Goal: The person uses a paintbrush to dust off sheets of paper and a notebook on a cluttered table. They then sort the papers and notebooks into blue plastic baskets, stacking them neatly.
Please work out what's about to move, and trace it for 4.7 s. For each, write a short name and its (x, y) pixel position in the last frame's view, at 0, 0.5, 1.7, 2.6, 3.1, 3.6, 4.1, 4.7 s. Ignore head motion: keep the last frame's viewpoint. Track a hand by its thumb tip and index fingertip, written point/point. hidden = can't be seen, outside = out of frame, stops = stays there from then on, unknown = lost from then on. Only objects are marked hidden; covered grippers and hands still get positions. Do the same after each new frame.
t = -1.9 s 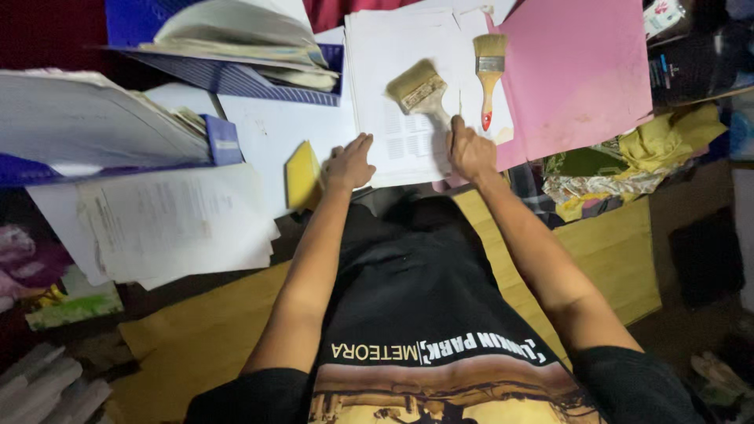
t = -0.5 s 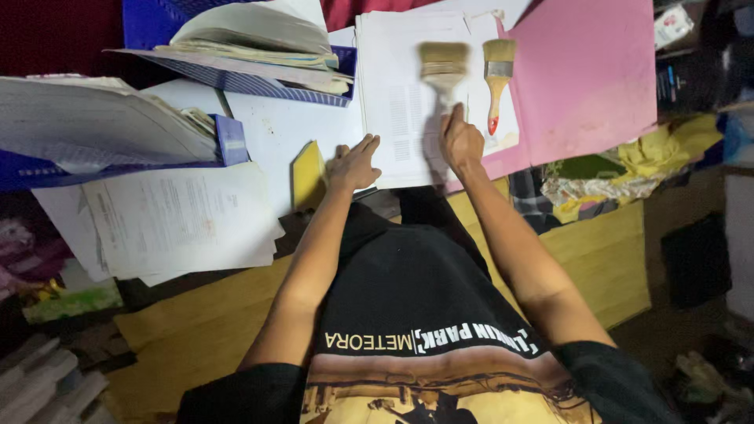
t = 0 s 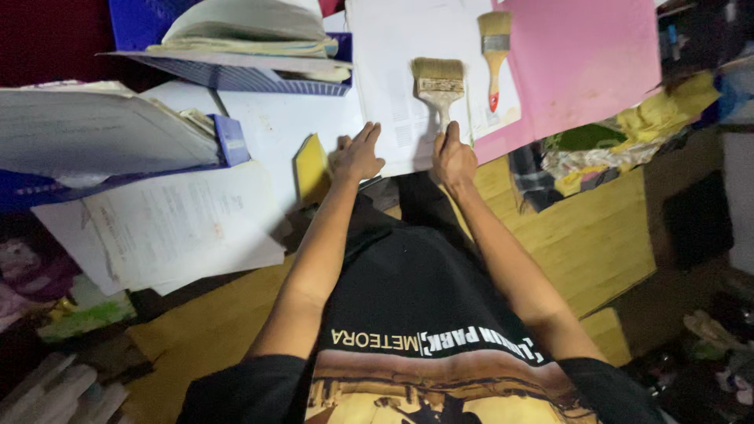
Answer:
wide white-handled paintbrush: (439, 92) (436, 136) (473, 152) (410, 70) (386, 53) (432, 131) (507, 80) (494, 19)
right hand: (438, 133)/(447, 123) (453, 174)/(459, 160) (500, 177)/(501, 161) (443, 103)/(448, 85) (415, 87)/(421, 73) (456, 172)/(459, 157) (492, 131)/(504, 125) (459, 139)/(480, 130)

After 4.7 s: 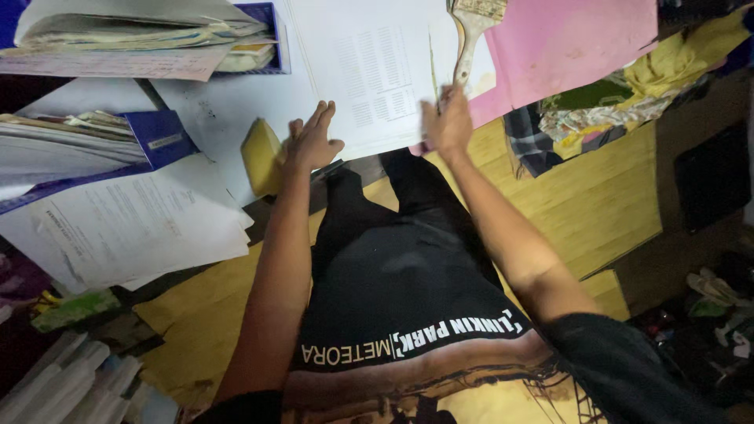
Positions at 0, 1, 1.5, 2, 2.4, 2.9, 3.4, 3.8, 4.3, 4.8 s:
wide white-handled paintbrush: (474, 21) (474, 21) (474, 21) (474, 21) (474, 21) (474, 21) (474, 21) (474, 21) (474, 21) outside
white sheet with printed table: (368, 65) (415, 82) (457, 72) (331, 129) (210, 165) (92, 156) (48, 162) stops
left hand: (340, 146)/(331, 103) (428, 152)/(406, 102) (411, 119)/(415, 94) (287, 147)/(290, 139) (194, 173)/(197, 173) (149, 158)/(135, 149) (180, 144)/(144, 126) (272, 121)/(254, 97) (320, 109)/(307, 90) (332, 110)/(317, 75)
right hand: (425, 105)/(449, 93) (477, 110)/(470, 108) (512, 83)/(493, 80) (428, 121)/(429, 114) (344, 131)/(347, 127) (261, 114)/(270, 112) (268, 112)/(285, 100) (345, 111)/(356, 105) (418, 31)/(450, 20) (421, 22)/(435, 6)

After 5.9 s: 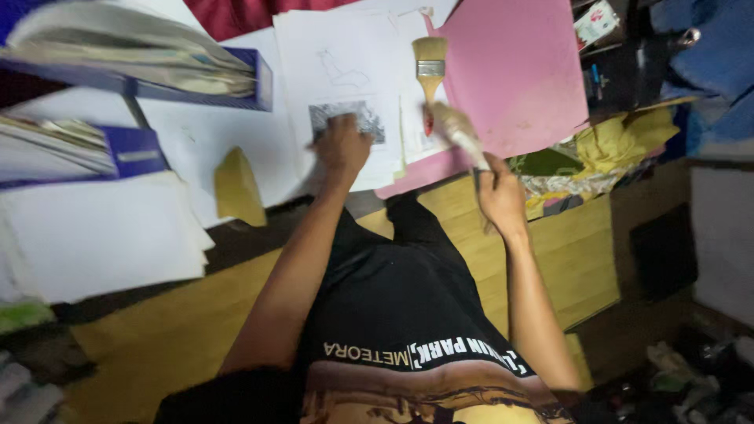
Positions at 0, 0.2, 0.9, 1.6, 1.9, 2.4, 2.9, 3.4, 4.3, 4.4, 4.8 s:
wide white-handled paintbrush: (461, 134) (498, 124) (413, 123) (414, 154) (401, 62) (430, 89) (440, 156) (340, 86) (131, 179) (140, 178) (170, 189)
narrow red-tipped paintbrush: (430, 77) (420, 82) (271, 145) (261, 142) (261, 142) (261, 142) (261, 142) (261, 142) (261, 142) (261, 142) (265, 133)
left hand: (367, 140)/(350, 120) (421, 126)/(408, 111) (283, 179)/(275, 169) (338, 151)/(318, 115) (335, 154)/(321, 118) (339, 151)/(324, 116) (334, 147)/(316, 118) (309, 200)/(286, 186) (196, 241)/(183, 233) (196, 237)/(184, 230) (253, 202)/(243, 193)
right hand: (488, 173)/(485, 158) (512, 167)/(511, 149) (433, 139)/(432, 117) (442, 164)/(445, 159) (426, 95)/(428, 71) (455, 130)/(462, 110) (460, 171)/(460, 154) (363, 100)/(364, 71) (212, 190)/(223, 164) (220, 194)/(233, 167) (300, 175)/(311, 164)

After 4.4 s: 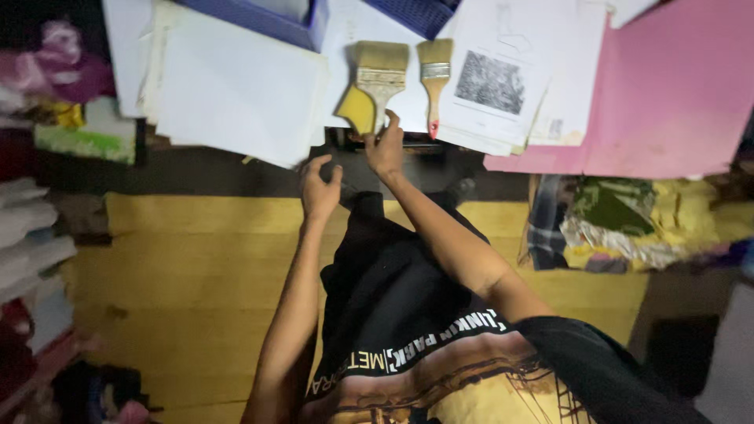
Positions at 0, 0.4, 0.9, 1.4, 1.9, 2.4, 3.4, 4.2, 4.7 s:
wide white-handled paintbrush: (381, 80) (402, 98) stops
narrow red-tipped paintbrush: (435, 79) (457, 84) (459, 96) (447, 97) (438, 91) (448, 75) stops
paper stack with map and photo page: (497, 66) (497, 66) (504, 79) (499, 78) (490, 79) (565, 97) (557, 97) (589, 115) (548, 83)
printed form papers: hidden hidden hidden hidden hidden (472, 74) (471, 76) (500, 53) (425, 67)
left hand: (338, 166)/(328, 155) (407, 147)/(399, 137) (426, 145)/(428, 117) (406, 141)/(410, 117) (434, 142)/(428, 122) (463, 125)/(439, 105) (464, 117)/(449, 111) (461, 86)/(459, 76) (383, 100)/(383, 83)
right hand: (370, 133)/(390, 111) (445, 138)/(456, 132) (496, 145)/(521, 142) (505, 129)/(509, 137) (506, 127)/(511, 129) (594, 141)/(596, 130) (593, 141)/(593, 127) (619, 171)/(628, 160) (587, 129)/(596, 114)

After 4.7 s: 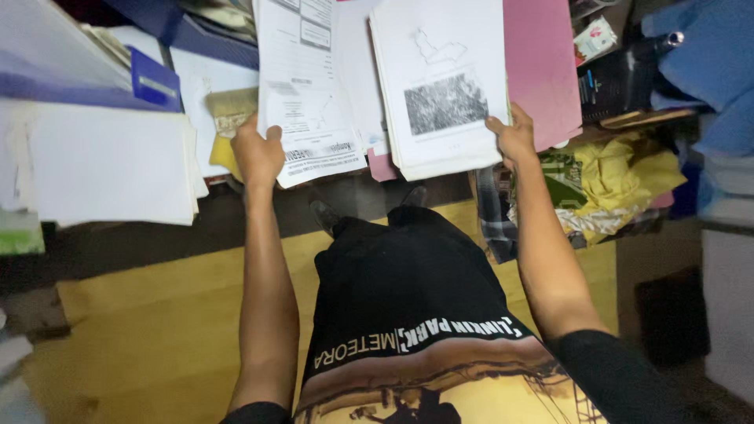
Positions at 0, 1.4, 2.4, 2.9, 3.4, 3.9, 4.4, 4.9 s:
white sheet with printed table: (112, 165) (112, 165) (112, 165) (112, 165) (112, 165) (112, 165) (80, 172) (173, 174)
stack of yellowed documents: (108, 165) (108, 165) (108, 165) (108, 165) (108, 165) (108, 165) (95, 170) (191, 170)
paper stack with map and photo page: (442, 82) (512, 55) (427, 77) (405, 89) (529, 77) stops
printed form papers: (306, 88) (395, 82) hidden hidden hidden hidden hidden hidden
left hand: (273, 126)/(271, 110) (377, 117)/(362, 110) (352, 106)/(337, 92) (361, 143)/(349, 135) (217, 184)/(212, 182) (132, 196)/(103, 192) (154, 205)/(133, 209) (210, 191)/(231, 191)
right hand: (487, 119)/(493, 103) (550, 107)/(548, 96) (473, 120)/(475, 106) (449, 118)/(469, 107) (291, 155)/(300, 136) (193, 160)/(228, 137) (218, 156)/(236, 152) (283, 195)/(285, 192)

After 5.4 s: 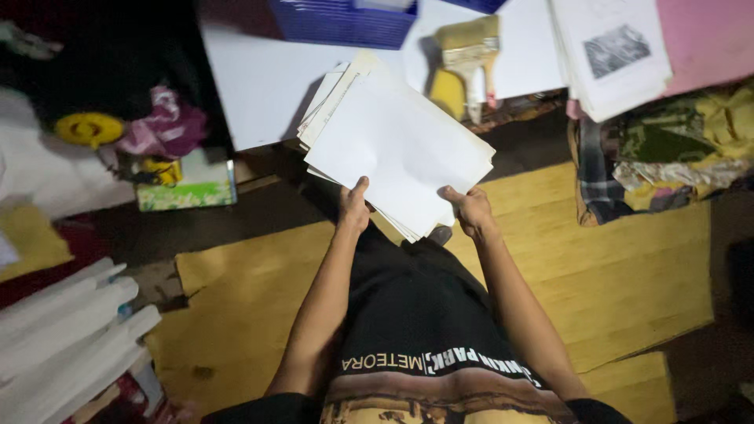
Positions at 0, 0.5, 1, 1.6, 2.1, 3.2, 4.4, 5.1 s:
white sheet with printed table: (398, 151) (489, 137) (502, 97) (521, 57) (486, 74) hidden hidden hidden
stack of yellowed documents: (396, 148) (500, 131) (514, 87) (533, 44) (505, 59) outside stops
pink folder: (707, 41) (707, 41) (707, 41) (707, 41) outside (529, 67) (530, 29) (564, 20)
left hand: (367, 179)/(362, 171) (446, 149)/(442, 147) (456, 115)/(452, 113) (480, 67)/(471, 66) (459, 101)/(426, 101) (455, 99)/(432, 107) (474, 81)/(437, 75) (329, 82)/(319, 74)
right hand: (443, 190)/(443, 185) (521, 182)/(519, 174) (525, 151)/(523, 147) (547, 116)/(551, 112) (595, 89)/(632, 69) (526, 93)/(543, 48) (532, 66)/(557, 55) (364, 75)/(362, 53)

